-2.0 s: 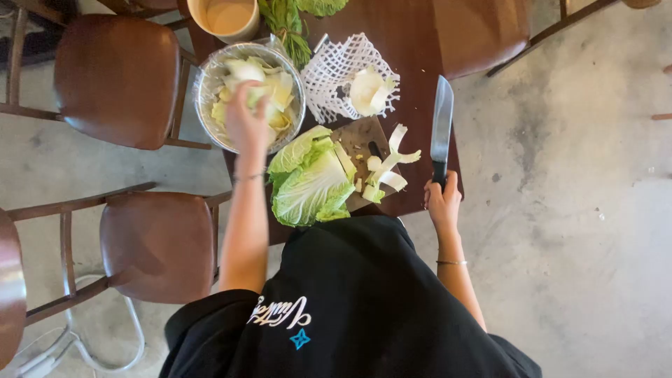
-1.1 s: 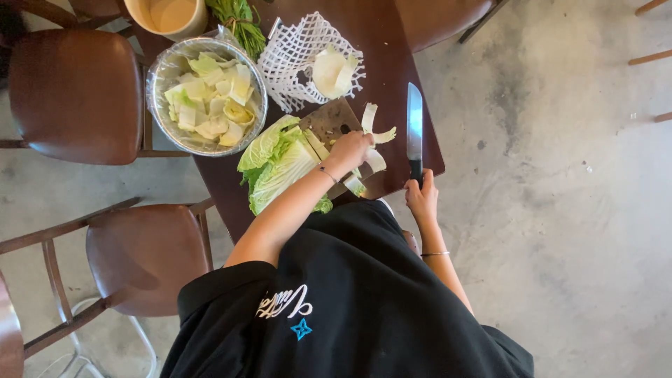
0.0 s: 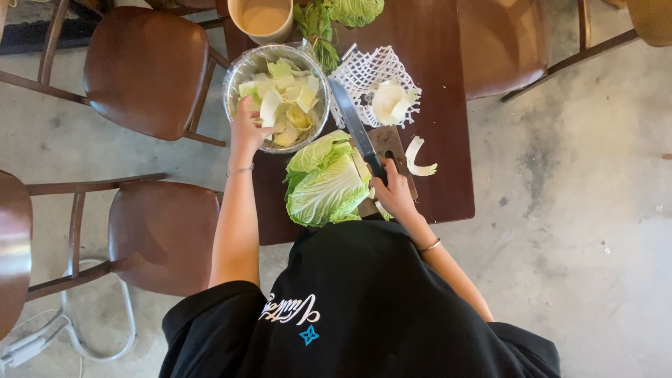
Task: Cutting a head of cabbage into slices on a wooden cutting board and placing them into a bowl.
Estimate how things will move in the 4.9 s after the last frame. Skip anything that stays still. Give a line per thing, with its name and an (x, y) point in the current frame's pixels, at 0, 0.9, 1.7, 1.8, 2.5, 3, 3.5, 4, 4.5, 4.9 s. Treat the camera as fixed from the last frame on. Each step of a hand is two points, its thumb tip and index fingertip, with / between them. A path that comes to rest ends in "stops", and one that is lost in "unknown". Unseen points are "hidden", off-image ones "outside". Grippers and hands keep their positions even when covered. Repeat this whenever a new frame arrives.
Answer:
black-handled kitchen knife: (362, 140) (432, 138) (397, 69) (343, 52) (435, 148) (427, 152) stops
curved white cabbage strip: (414, 161) (410, 157) (380, 106) (331, 91) hidden hidden hidden hidden hidden hidden
left hand: (275, 130)/(251, 96) (395, 207)/(406, 200) (278, 107)/(261, 97) (267, 108)/(250, 95) (310, 152)/(293, 139) (292, 191)/(286, 183) (276, 189)/(270, 176) (275, 180)/(270, 168) (275, 179)/(270, 168) (292, 170)/(283, 150)
right hand: (374, 178)/(377, 170) (414, 174)/(429, 164) (371, 120)/(388, 104) (327, 115)/(339, 88) (427, 176)/(443, 165) (381, 162)/(389, 147) (359, 163)/(366, 158) (330, 98)/(329, 79) (374, 93)/(383, 81) (380, 108)/(383, 93)

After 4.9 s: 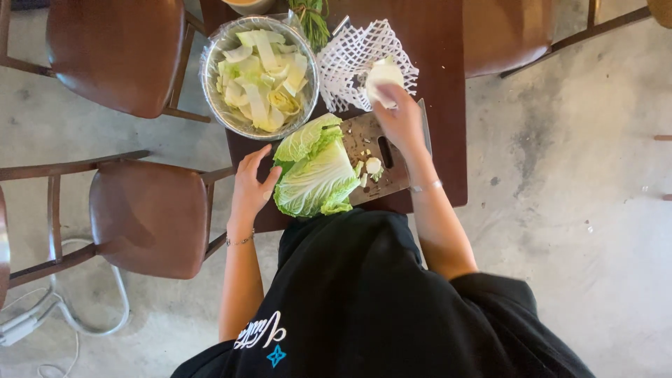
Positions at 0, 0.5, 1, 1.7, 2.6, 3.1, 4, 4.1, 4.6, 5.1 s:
black-handled kitchen knife: (426, 142) (426, 142) (426, 142) (426, 142) (426, 142) (426, 142) (421, 147) (427, 148) (353, 167) (352, 166)
large napa cabbage head: (315, 170) (315, 170) (316, 167) (325, 168) (319, 170) (316, 168) (322, 154) (321, 152) (314, 154) (316, 152)
left hand: (278, 169)/(268, 148) (343, 122)/(336, 99) (341, 144)/(321, 126) (341, 164)/(323, 121) (322, 154)/(326, 135) (329, 173)/(323, 136) (345, 168)/(334, 119) (343, 169)/(333, 112) (340, 179)/(325, 124) (335, 183)/(328, 124)
right hand: (374, 102)/(377, 85) (362, 184)/(368, 151) (361, 171)/(363, 160) (368, 74)/(374, 73) (385, 178)/(369, 187) (355, 159)/(331, 161) (417, 176)/(428, 164) (423, 176)/(428, 170) (360, 207)/(371, 196) (353, 207)/(367, 200)

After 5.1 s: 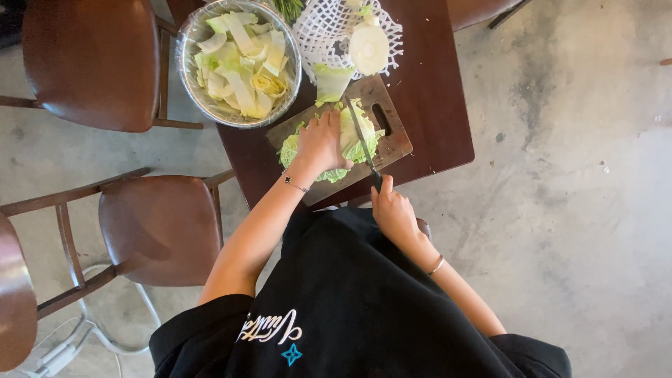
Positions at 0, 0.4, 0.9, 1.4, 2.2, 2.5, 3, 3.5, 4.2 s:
black-handled kitchen knife: (365, 150) (364, 142) (355, 140) (357, 143) (356, 158) (357, 156) (363, 145) (416, 80) (423, 75)
large napa cabbage head: (328, 142) (331, 143) (326, 140) (326, 142) (326, 149) (324, 153) (324, 163) stops
left hand: (350, 170)/(334, 111) (357, 167)/(329, 114) (345, 157)/(319, 114) (346, 155)/(319, 114) (352, 159)/(324, 114) (347, 155)/(320, 125) (340, 175)/(313, 135) (347, 182)/(318, 139) (351, 179)/(322, 137)
right hand: (373, 191)/(386, 183) (374, 179)/(388, 166) (364, 172)/(375, 160) (362, 170)/(374, 162) (363, 176)/(373, 161) (361, 175)/(371, 159) (380, 176)/(389, 156) (424, 110)/(433, 88) (417, 156)/(409, 117)

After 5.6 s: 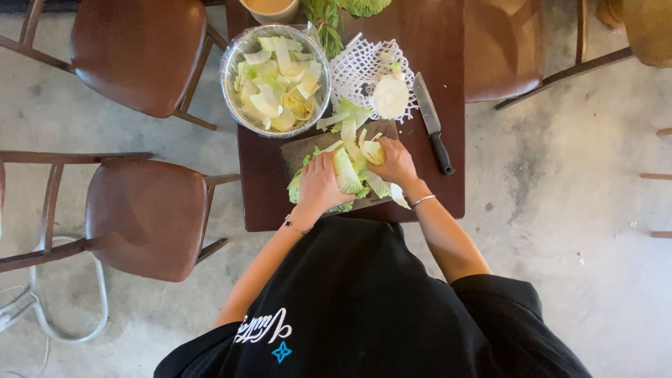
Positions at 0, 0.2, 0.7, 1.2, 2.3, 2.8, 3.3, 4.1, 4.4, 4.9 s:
round yellow cabbage slice: (373, 151) (372, 129) (300, 83) (300, 83) (300, 83) (300, 83) (300, 83) hidden hidden hidden
bunch of pale cabbage strips: (395, 193) (395, 193) (395, 193) (399, 191) (348, 90) hidden hidden hidden hidden hidden
loose green cabbage leaf: hidden hidden hidden hidden hidden hidden hidden hidden (363, 166) (373, 178)
right hand: (369, 163)/(377, 142) (365, 146)/(372, 117) (312, 82)/(322, 50) (396, 191)/(408, 181) (347, 100)/(357, 76) (349, 136)/(357, 116) (332, 123)/(334, 116) (332, 101)/(342, 81) (364, 178)/(357, 148) (379, 171)/(383, 166)

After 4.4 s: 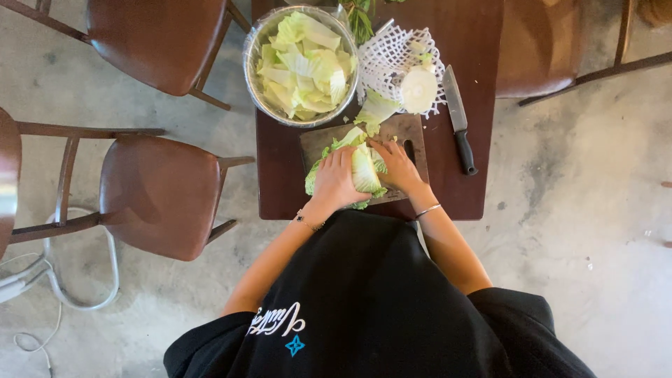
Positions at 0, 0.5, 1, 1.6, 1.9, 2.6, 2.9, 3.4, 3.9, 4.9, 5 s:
black-handled kitchen knife: (459, 121) (459, 121) (459, 121) (459, 121) (454, 122) (411, 152) (410, 147) (419, 153) (442, 141) stops
broad pale green cabbage leaf: (377, 109) (377, 109) (377, 109) (384, 130) (387, 136) (387, 136) (387, 136) (387, 136) (382, 138) (380, 145) (384, 146)
loose green cabbage leaf: (377, 161) (386, 173) (304, 50) stops
right hand: (377, 173)/(372, 141) (392, 167)/(397, 162) (333, 71)/(350, 29) (391, 148)/(383, 133) (452, 147)/(478, 128) (422, 171)/(424, 154) (426, 166)/(418, 145) (425, 170)/(426, 151) (390, 135)/(399, 119) (388, 139)/(393, 136) (388, 146)/(394, 144)

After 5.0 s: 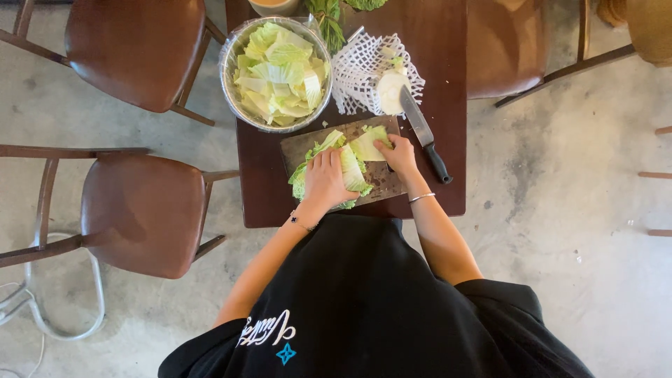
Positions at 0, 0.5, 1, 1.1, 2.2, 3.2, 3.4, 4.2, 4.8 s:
black-handled kitchen knife: (424, 135) (424, 135) (424, 135) (424, 135) (424, 135) (393, 164) (392, 164) (380, 169) (423, 132)
broad pale green cabbage leaf: (370, 144) (363, 147) (379, 146) (384, 141) (385, 135) (394, 133) stops
right hand: (374, 144)/(380, 143) (367, 150)/(366, 146) (374, 145)/(371, 142) (380, 138)/(376, 139) (383, 140)/(385, 150) (393, 204)/(402, 177) (390, 199)/(398, 173) (381, 199)/(386, 171) (414, 154)/(415, 147)

